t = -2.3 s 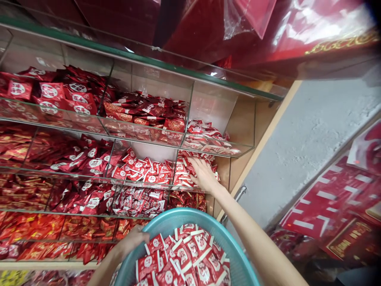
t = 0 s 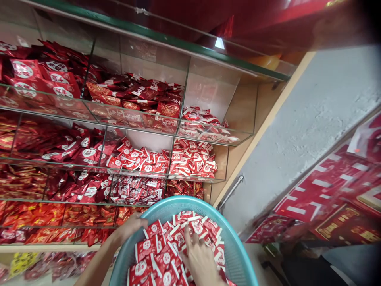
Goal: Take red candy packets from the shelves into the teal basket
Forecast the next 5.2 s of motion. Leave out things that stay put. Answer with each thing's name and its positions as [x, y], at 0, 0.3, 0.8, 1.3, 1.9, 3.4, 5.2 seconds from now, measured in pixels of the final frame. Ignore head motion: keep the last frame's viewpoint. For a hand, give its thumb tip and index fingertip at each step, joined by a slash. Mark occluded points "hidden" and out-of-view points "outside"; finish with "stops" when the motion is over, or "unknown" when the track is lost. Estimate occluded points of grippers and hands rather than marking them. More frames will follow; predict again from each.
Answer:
teal plastic basket: [182, 253] [181, 245] [181, 231] [181, 230] [184, 252] stops
red and white candy packets: hidden hidden [185, 146] [184, 145] [188, 149] [203, 215] hidden
right hand: [185, 253]/[185, 229] [189, 221]/[193, 209] [183, 146]/[190, 144] [182, 145]/[187, 142] [191, 158]/[191, 145] [200, 220]/[200, 210] [180, 163]/[184, 156]

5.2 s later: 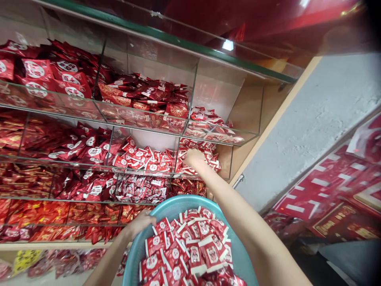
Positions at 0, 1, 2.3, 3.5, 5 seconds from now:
teal plastic basket: [188, 250] [193, 260] [192, 243] [193, 254] [194, 260]
red and white candy packets: [187, 160] [235, 237] hidden hidden hidden
red and white candy packets: hidden hidden [210, 164] [207, 163] [219, 217]
right hand: [185, 163]/[188, 156] [235, 239]/[238, 237] [205, 166]/[216, 160] [206, 161]/[211, 159] [219, 222]/[214, 215]

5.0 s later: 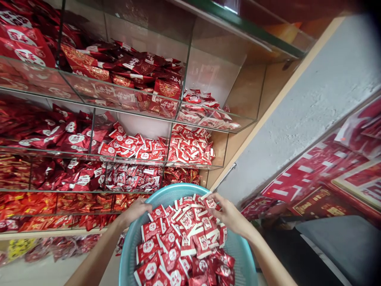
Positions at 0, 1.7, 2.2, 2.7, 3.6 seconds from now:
teal plastic basket: [186, 242] [185, 234] [173, 232] [172, 225] [175, 225]
left hand: [151, 211]/[151, 212] [149, 212]/[151, 210] [140, 208]/[144, 206] stops

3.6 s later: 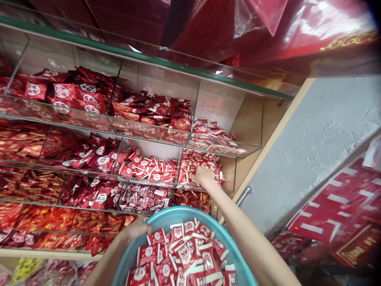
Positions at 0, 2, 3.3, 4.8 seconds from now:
teal plastic basket: [185, 256] [183, 272] [184, 273] [184, 276]
bunch of red and white candy packets: [196, 174] [207, 193] [206, 225] hidden
right hand: [188, 175]/[196, 172] [209, 191]/[204, 189] [198, 219]/[198, 221] [179, 259]/[174, 235]

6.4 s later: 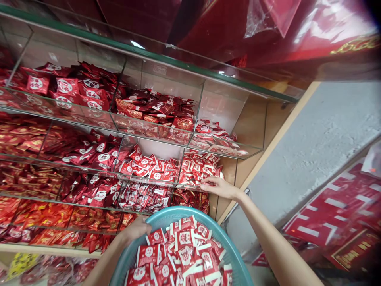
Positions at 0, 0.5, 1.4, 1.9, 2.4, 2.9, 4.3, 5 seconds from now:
teal plastic basket: [182, 255] [181, 254] [183, 266] [183, 270] [181, 274] hidden hidden [181, 254]
red and white candy packets: hidden hidden [188, 173] [198, 169] [216, 226] [220, 226] hidden hidden
right hand: [203, 187]/[200, 185] [199, 177]/[198, 172] [181, 180]/[184, 170] [192, 171]/[195, 165] [213, 240]/[211, 229] [215, 235]/[220, 232] [211, 190]/[214, 192] [200, 181]/[205, 178]

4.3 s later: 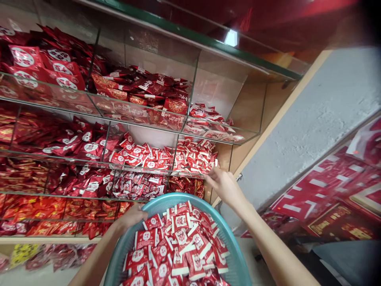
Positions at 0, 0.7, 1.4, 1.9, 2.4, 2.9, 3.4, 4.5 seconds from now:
teal plastic basket: hidden [177, 236] [178, 236] [178, 250] [178, 252] [178, 255] [178, 250] [177, 234]
red and white candy packets: hidden hidden [191, 153] [200, 153] [207, 226] [206, 225] hidden hidden
right hand: [205, 176]/[208, 178] [194, 168]/[199, 165] [190, 159]/[188, 149] [194, 160]/[197, 148] [206, 237]/[203, 220] [206, 231]/[203, 217] [197, 212]/[194, 202] [190, 158]/[196, 155]

